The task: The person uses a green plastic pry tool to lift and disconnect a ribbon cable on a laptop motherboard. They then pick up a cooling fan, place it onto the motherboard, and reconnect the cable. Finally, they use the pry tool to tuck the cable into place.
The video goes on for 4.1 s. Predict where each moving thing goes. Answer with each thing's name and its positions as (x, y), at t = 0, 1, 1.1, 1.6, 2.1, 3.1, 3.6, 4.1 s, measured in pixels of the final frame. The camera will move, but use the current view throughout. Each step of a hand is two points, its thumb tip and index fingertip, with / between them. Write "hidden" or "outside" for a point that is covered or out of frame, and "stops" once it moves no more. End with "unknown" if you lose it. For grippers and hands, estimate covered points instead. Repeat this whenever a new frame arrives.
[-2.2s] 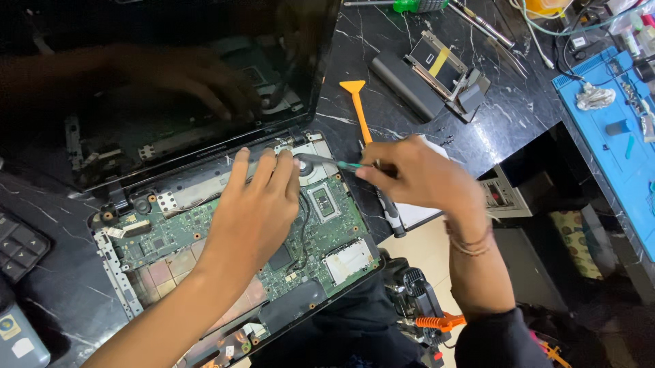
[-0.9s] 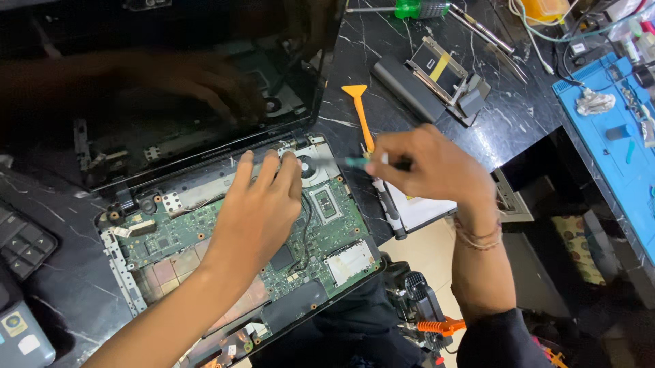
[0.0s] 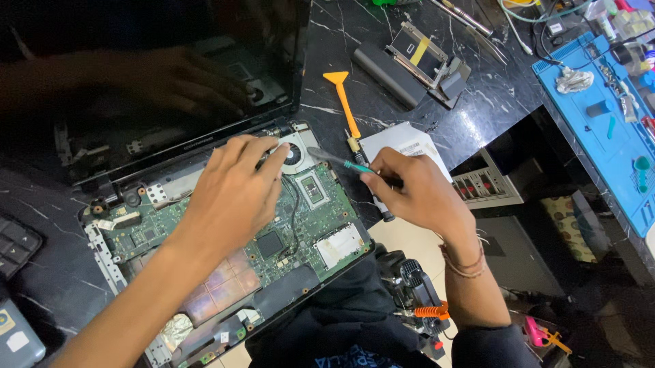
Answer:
small brush with green and black handle: (355, 167) (376, 188) (370, 196) (359, 184) (348, 180) (341, 192) (355, 211) (369, 214)
left hand: (275, 179)/(283, 148) (277, 198)/(282, 185) (278, 196)/(281, 186) (263, 200)/(275, 198) (269, 209)/(265, 209) (271, 222)/(277, 173) (273, 219)/(292, 192) (279, 205)/(280, 193)
right hand: (366, 178)/(380, 182) (386, 196)/(386, 200) (382, 205)/(383, 206) (370, 191)/(369, 189) (359, 186)/(357, 182) (347, 198)/(343, 193) (357, 217)/(357, 210) (374, 218)/(371, 214)

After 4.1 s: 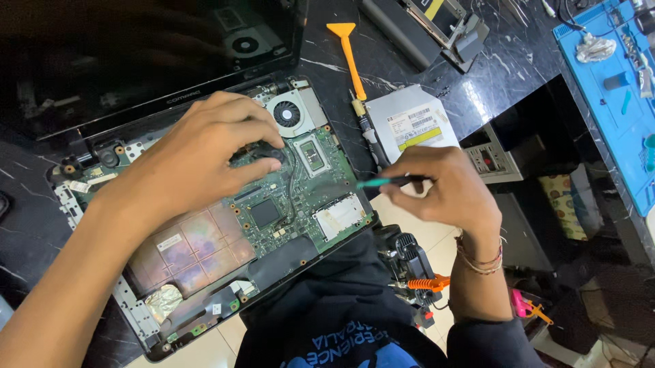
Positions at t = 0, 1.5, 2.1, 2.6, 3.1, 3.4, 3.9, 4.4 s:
small brush with green and black handle: (375, 183) (338, 201) (311, 214) (300, 198) (300, 177) (303, 159) (309, 150) (303, 138)
black cable with black taped plug: (270, 155) (262, 143) (252, 139) (254, 133) (251, 129) (250, 129) (223, 98) (220, 99)
left hand: (277, 170)/(279, 157) (260, 149)/(266, 133) (251, 146)/(262, 129) (246, 137)/(253, 128) (241, 132)/(250, 121) (242, 131)/(250, 121) (205, 99)/(229, 80) (200, 101)/(225, 85)
right hand: (381, 188)/(377, 183) (344, 204)/(341, 195) (319, 215)/(316, 205) (307, 199)/(307, 191) (310, 177)/(302, 172) (312, 160)/(309, 156) (315, 154)/(314, 147) (316, 140)/(312, 136)

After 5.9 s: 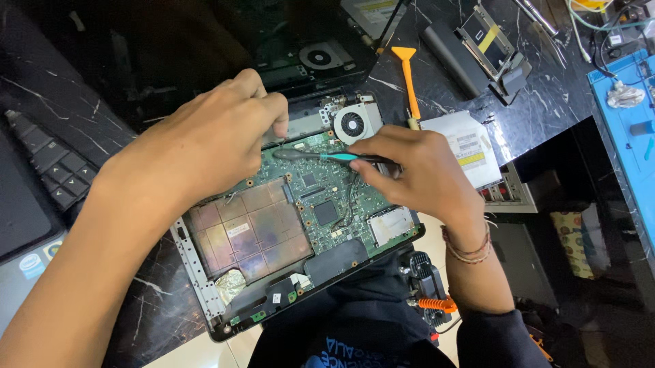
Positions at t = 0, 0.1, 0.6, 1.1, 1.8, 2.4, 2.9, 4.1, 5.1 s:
small brush with green and black handle: (342, 156) (341, 156) (332, 162) (322, 162) (322, 140) (292, 156) (280, 158) (278, 173) (274, 146)
black cable with black taped plug: (272, 133) hidden hidden hidden hidden (216, 132) (214, 138) (222, 136) (222, 136)
display ribbon cable with white connector: hidden hidden hidden hidden hidden hidden hidden (176, 170) (163, 162)
left hand: (237, 137)/(271, 140) (233, 136)/(272, 145) (231, 119)/(273, 134) (213, 124)/(259, 129) (176, 139)/(248, 128) (170, 144)/(229, 127) (160, 144)/(218, 139) (155, 126)/(190, 113) (160, 159)/(165, 139)
right hand: (352, 163)/(350, 152) (353, 160)/(351, 153) (342, 168)/(339, 161) (336, 164)/(333, 162) (338, 143)/(337, 140) (309, 156)/(307, 154) (295, 157)/(293, 152) (296, 172)/(291, 166) (294, 149)/(289, 143)

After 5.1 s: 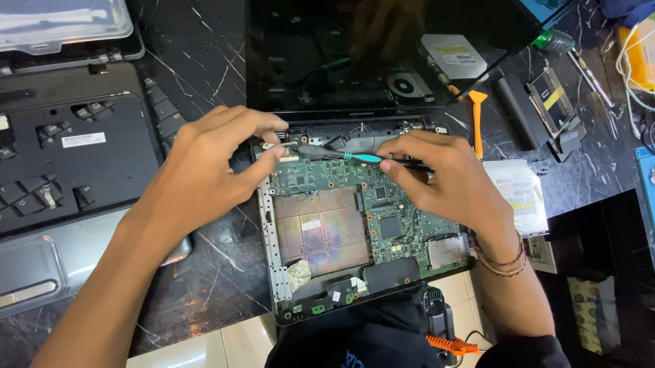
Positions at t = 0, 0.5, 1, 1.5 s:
small brush with green and black handle: (365, 157) (336, 165) (338, 151) (324, 146)
display ribbon cable with white connector: (286, 152) (259, 115) (251, 109) (249, 107)
left hand: (275, 149)/(283, 133) (248, 123)/(258, 112) (242, 115)/(249, 105) (241, 111)/(246, 107)
right hand: (385, 164)/(379, 157) (356, 172)/(349, 165) (354, 159)/(354, 160) (345, 144)/(340, 137)

